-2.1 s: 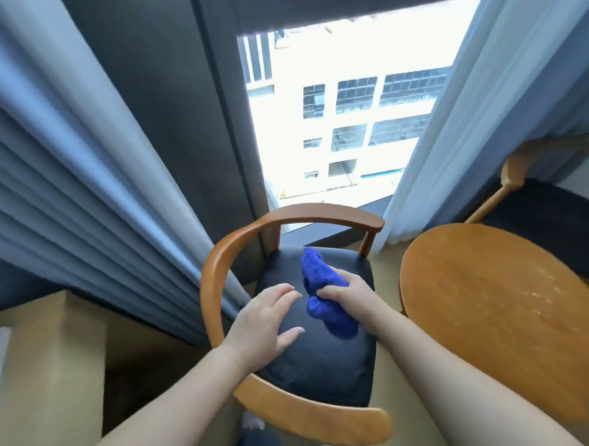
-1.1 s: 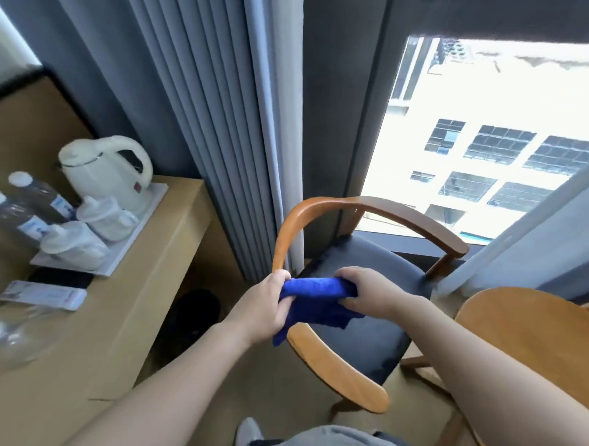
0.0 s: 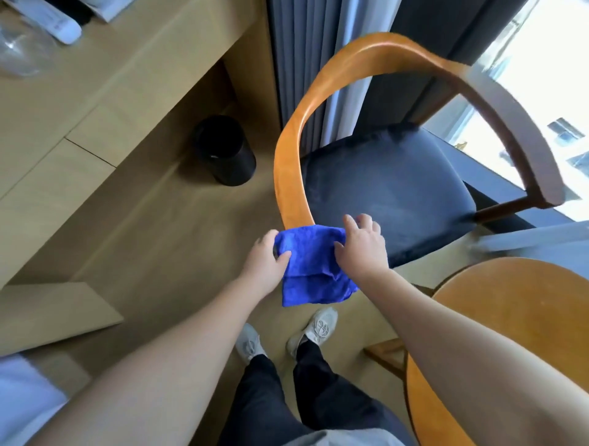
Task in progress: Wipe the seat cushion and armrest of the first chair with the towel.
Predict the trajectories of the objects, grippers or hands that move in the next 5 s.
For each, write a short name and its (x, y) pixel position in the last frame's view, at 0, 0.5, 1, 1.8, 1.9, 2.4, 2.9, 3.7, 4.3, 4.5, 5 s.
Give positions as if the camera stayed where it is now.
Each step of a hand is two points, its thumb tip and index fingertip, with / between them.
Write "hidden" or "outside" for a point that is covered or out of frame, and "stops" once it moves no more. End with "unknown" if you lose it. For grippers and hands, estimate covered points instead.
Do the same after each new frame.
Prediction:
blue towel: (315, 265) (313, 260) (309, 257) (293, 220) (291, 213) (279, 156) (280, 155) (298, 117) (327, 74) (337, 64) (366, 44)
left hand: (286, 250)/(278, 232) (247, 263)/(256, 249) (232, 235)/(244, 225) (225, 213)/(235, 203) (224, 211)/(233, 201) (221, 195)/(229, 185) (228, 183)/(236, 173) (247, 161)/(255, 152) (268, 118)/(272, 108) (278, 107)/(281, 96) (310, 87)/(312, 77)
right hand: (339, 242)/(347, 222) (286, 256)/(335, 227) (283, 258)/(329, 225) (269, 219)/(313, 190) (266, 208)/(312, 181) (261, 148)/(307, 129) (282, 159)/(285, 131) (306, 139)/(277, 119) (332, 96)/(317, 76) (338, 82)/(325, 63) (361, 71)/(356, 31)

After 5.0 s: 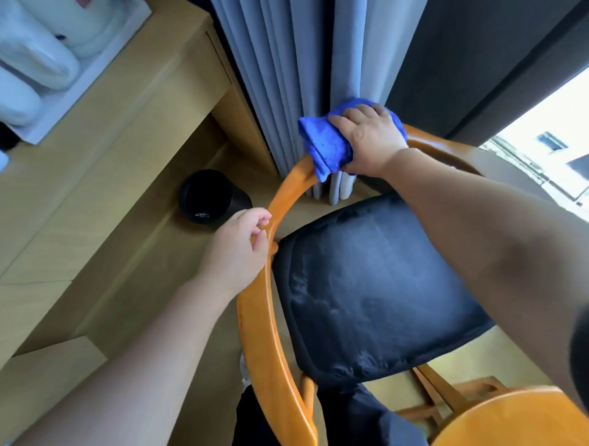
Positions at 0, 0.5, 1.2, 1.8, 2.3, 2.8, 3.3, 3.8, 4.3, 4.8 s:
blue towel: (347, 136) (454, 155) (543, 221) (581, 301) (538, 287) (404, 178) (329, 192) (295, 223) (277, 298) (285, 241)
left hand: (264, 226)/(268, 208) (326, 218)/(334, 204) (396, 238)/(407, 227) (395, 272)/(407, 263) (305, 254)/(314, 233) (274, 229)/(282, 185) (264, 234)/(286, 190) (218, 252)/(240, 217) (174, 297)/(205, 256) (167, 269)/(194, 230)
right hand: (342, 168)/(334, 120) (438, 174)/(455, 136) (513, 232)/(572, 195) (549, 309)/outside (545, 297)/(557, 280) (405, 178)/(425, 162) (315, 196)/(349, 160) (287, 228)/(311, 180) (270, 304)/(273, 251) (270, 242)/(294, 198)

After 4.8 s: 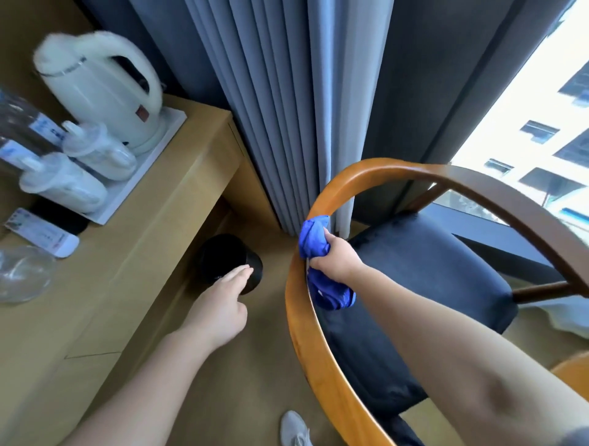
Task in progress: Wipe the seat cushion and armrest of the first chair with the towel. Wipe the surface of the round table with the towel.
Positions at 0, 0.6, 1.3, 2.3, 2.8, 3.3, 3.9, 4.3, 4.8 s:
blue towel: (322, 262) (416, 372) hidden hidden outside outside outside outside outside
left hand: (236, 298)/(252, 262) outside unknown
right hand: (311, 263)/(319, 227) (392, 344)/(403, 330) unknown

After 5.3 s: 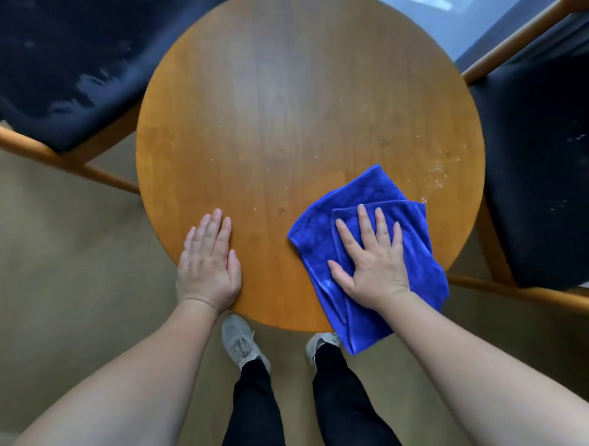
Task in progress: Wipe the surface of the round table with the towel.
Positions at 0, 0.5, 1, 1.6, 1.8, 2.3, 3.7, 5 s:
blue towel: (368, 257) (372, 144) (321, 235) (295, 279) (272, 271) (262, 201) (225, 228) (202, 89)
left hand: (232, 249)/(224, 221) (229, 247)/(223, 218) (223, 249)/(220, 220) (171, 278)/(182, 253) (146, 274)/(155, 243) (129, 243)/(136, 218) (99, 213)/(114, 193) (79, 130)/(95, 113)
right hand: (332, 259)/(341, 222) (333, 133)/(354, 96) (279, 244)/(288, 204) (257, 309)/(261, 269) (232, 302)/(229, 264) (222, 215)/(216, 183) (169, 269)/(210, 210) (147, 90)/(175, 55)

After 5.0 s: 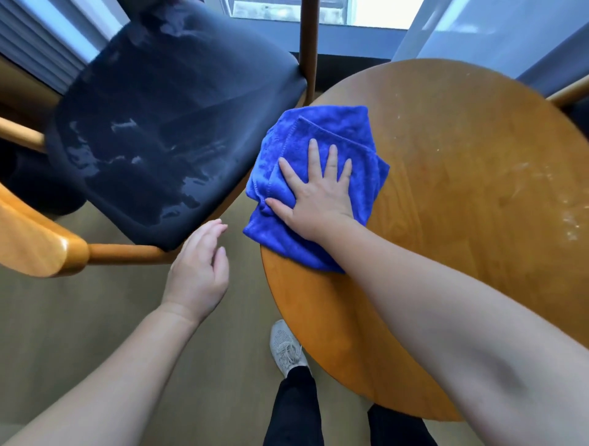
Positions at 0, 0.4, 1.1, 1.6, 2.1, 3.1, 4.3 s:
blue towel: (316, 184) (360, 135) (454, 172) outside (580, 223) (456, 97) (465, 100)
left hand: (220, 249)/(223, 225) (265, 239)/(269, 215) (384, 264)/(350, 185) (415, 276)/(391, 182) (416, 277)/(394, 181) (407, 275)/(387, 186) (407, 275)/(389, 183)
right hand: (269, 196)/(284, 156) (323, 140)/(328, 111) (422, 174)/(429, 145) (573, 235)/(588, 213) (583, 196)/outside (430, 75)/(445, 51) (445, 69)/(459, 59)

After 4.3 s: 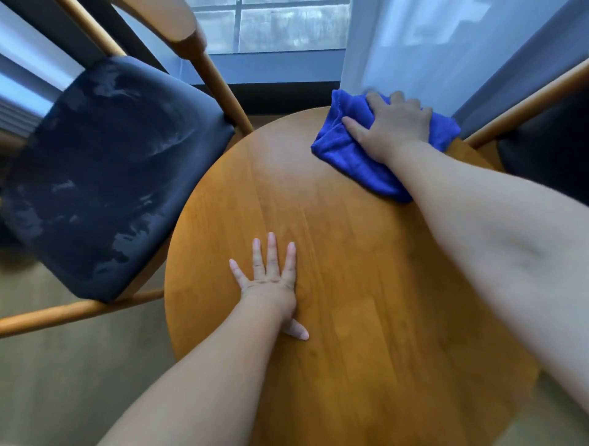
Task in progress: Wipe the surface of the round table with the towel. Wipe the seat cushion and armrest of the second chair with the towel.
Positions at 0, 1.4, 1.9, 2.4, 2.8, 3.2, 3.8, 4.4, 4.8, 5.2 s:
blue towel: (377, 143) hidden hidden hidden hidden hidden outside outside outside outside

